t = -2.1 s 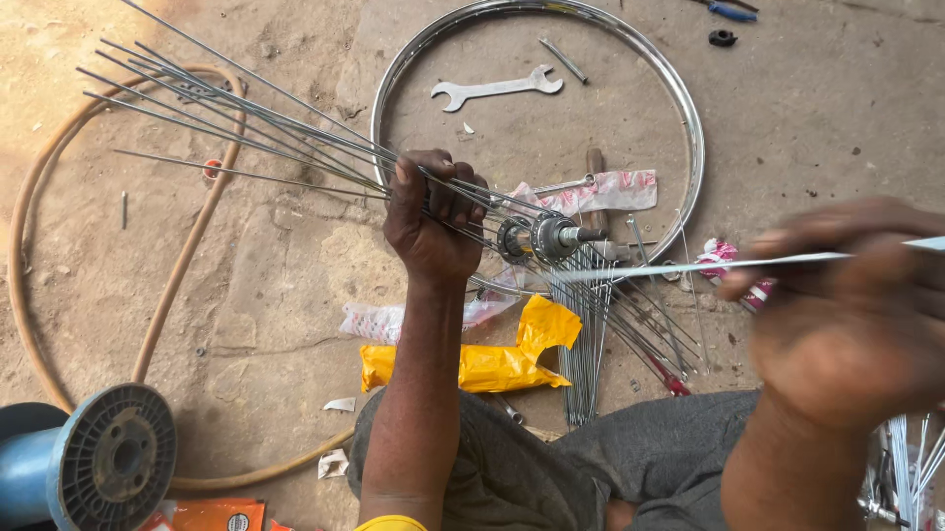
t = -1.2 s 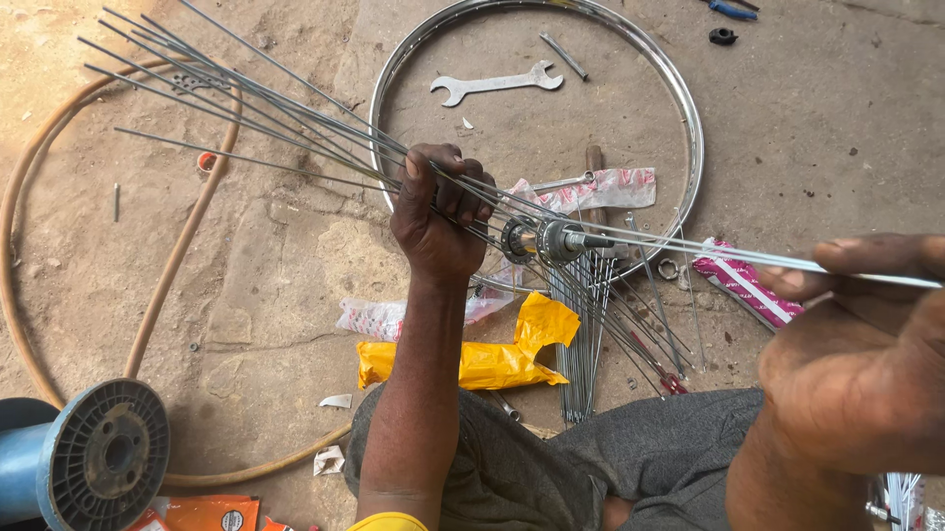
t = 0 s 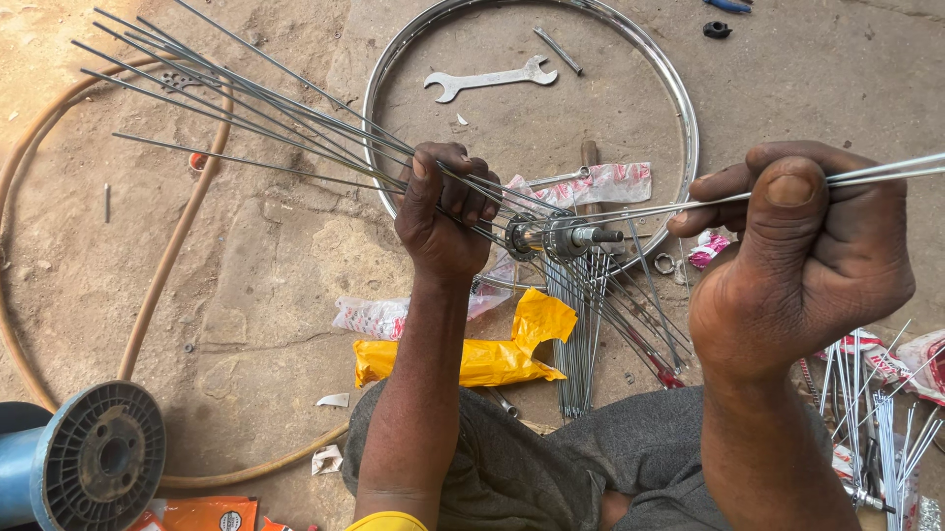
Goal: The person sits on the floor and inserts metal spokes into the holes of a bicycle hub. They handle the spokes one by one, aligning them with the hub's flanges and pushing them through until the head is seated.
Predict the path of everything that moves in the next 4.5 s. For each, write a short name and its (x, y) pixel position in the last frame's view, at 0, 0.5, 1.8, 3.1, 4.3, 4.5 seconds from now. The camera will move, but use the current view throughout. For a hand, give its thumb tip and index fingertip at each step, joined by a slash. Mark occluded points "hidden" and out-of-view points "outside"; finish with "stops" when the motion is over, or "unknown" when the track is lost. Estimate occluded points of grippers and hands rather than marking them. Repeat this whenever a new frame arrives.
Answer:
bicycle hub with threaded spokes: (545, 236) (547, 236) (542, 237) (534, 255) stops
small bunch of metal spokes: (768, 193) (729, 184) hidden hidden hidden hidden
single metal spoke: hidden hidden hidden hidden (724, 303) (713, 321)
left hand: (417, 163)/(460, 170) (415, 162)/(459, 168) (402, 163)/(450, 172) (378, 160)/(429, 195) (406, 159)/(443, 184) (405, 162)/(442, 184)
right hand: (789, 175)/(757, 175) (705, 180)/(683, 175) (569, 237)/(597, 178) (696, 257)/(696, 250) (639, 284)/(646, 256) (613, 274)/(614, 255)

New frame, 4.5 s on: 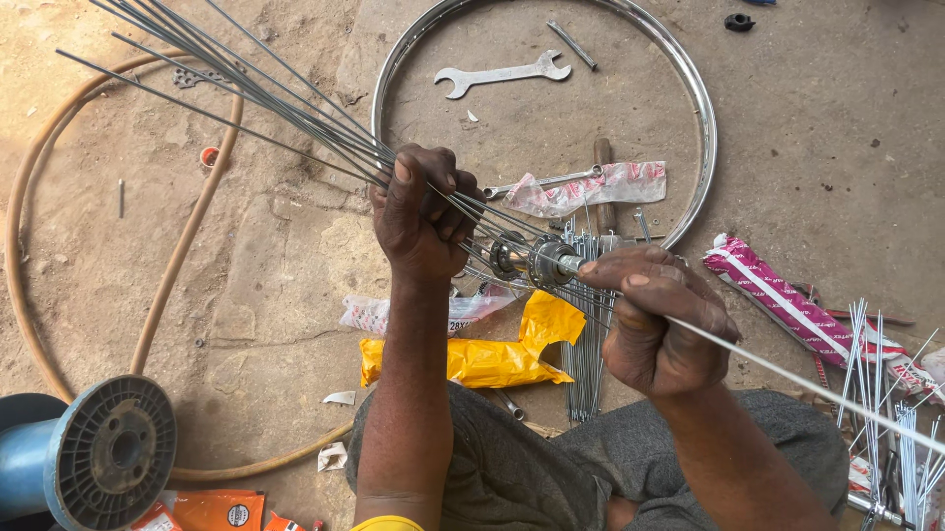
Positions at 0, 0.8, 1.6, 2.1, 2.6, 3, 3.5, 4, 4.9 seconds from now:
bicycle hub with threaded spokes: (532, 260) (528, 259) (531, 257) (523, 256) (523, 253) (528, 254) (515, 249) (521, 249) (526, 250)
small bunch of metal spokes: hidden hidden (657, 264) (814, 353) (779, 345) (747, 333) (726, 228) (829, 316) (706, 243)
left hand: (400, 166)/(439, 189) (392, 160)/(431, 184) (395, 159)/(428, 182) (374, 177)/(419, 189) (362, 163)/(422, 189) (371, 165)/(429, 190) (353, 160)/(414, 185) stops
right hand: (613, 286)/(613, 266) (567, 281)/(588, 218) (659, 273)/(666, 263) (892, 387)/(889, 348) (778, 353)/(757, 318) (703, 343)/(691, 310) (617, 270)/(622, 268) (790, 316)/(743, 305) (677, 276)/(653, 242)

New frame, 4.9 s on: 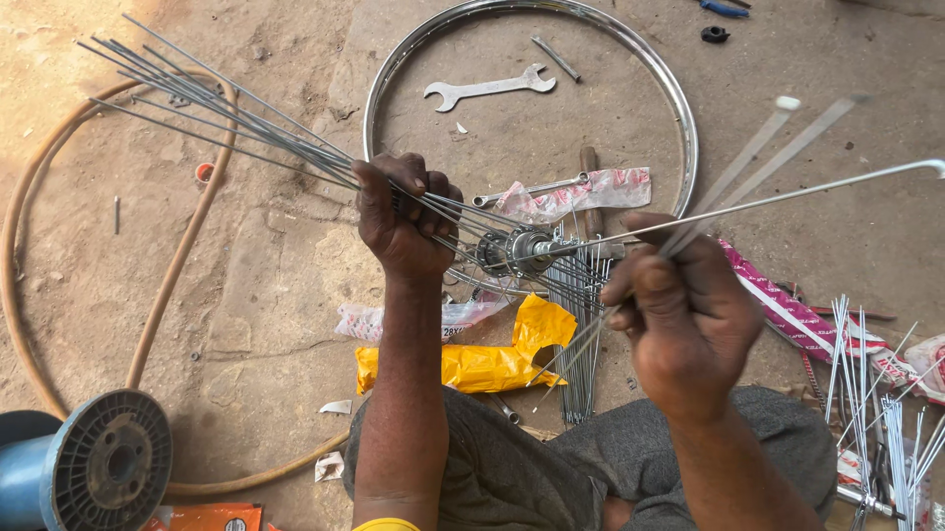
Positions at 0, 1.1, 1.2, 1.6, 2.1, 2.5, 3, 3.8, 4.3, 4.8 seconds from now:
bicycle hub with threaded spokes: (514, 254) (521, 261) (522, 262) (525, 260) (528, 262) (529, 267) (530, 263) (530, 272) (532, 255) (531, 230)
small bunch of metal spokes: (679, 240) (776, 292) (775, 295) (761, 290) (757, 298) (741, 323) hidden hidden hidden hidden
left hand: (350, 174)/(409, 197) (365, 179)/(423, 204) (366, 178)/(424, 203) (374, 182)/(430, 203) (376, 180)/(433, 205) (382, 180)/(438, 204) (379, 176)/(439, 204) (381, 176)/(438, 201) (424, 169)/(430, 191) (426, 175)/(430, 199)
right hand: (654, 272)/(631, 241) (881, 315)/(854, 280) (883, 304)/(857, 275) (814, 292)/(815, 271) (768, 292)/(773, 277) (724, 309)/(722, 264) (609, 291)/(603, 214) (563, 314)/(597, 266) (566, 302)/(586, 297) (621, 335)/(636, 316)

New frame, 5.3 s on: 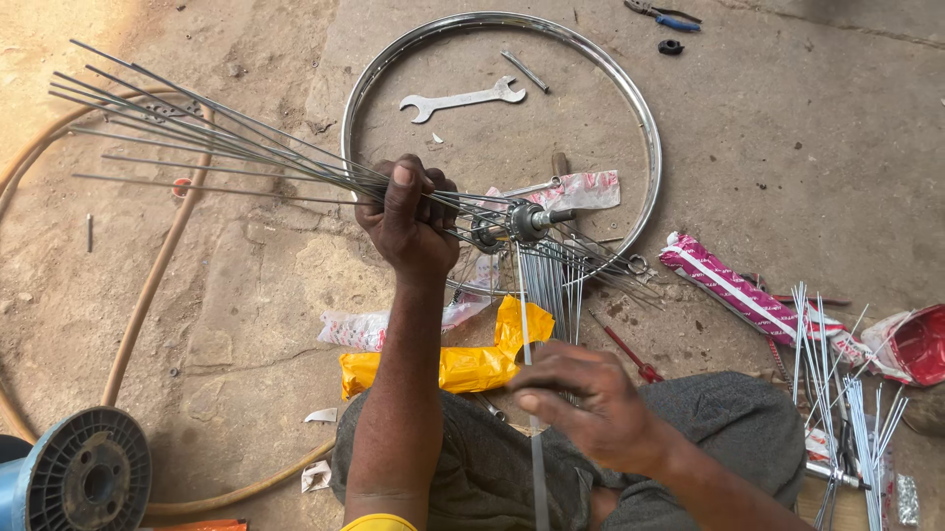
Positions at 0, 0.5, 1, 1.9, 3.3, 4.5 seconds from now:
bicycle hub with threaded spokes: (511, 226) (510, 222) (510, 256) (501, 265) (494, 269) (490, 268)
left hand: (404, 170)/(414, 195) (368, 184)/(397, 179) (409, 164)/(416, 164) (384, 142)/(424, 169) stops
right hand: (524, 397)/(509, 389) (412, 268)/(402, 218) (513, 296)/(529, 237) (568, 304)/(583, 304) (550, 234)/(552, 237) (655, 247)/(651, 246)

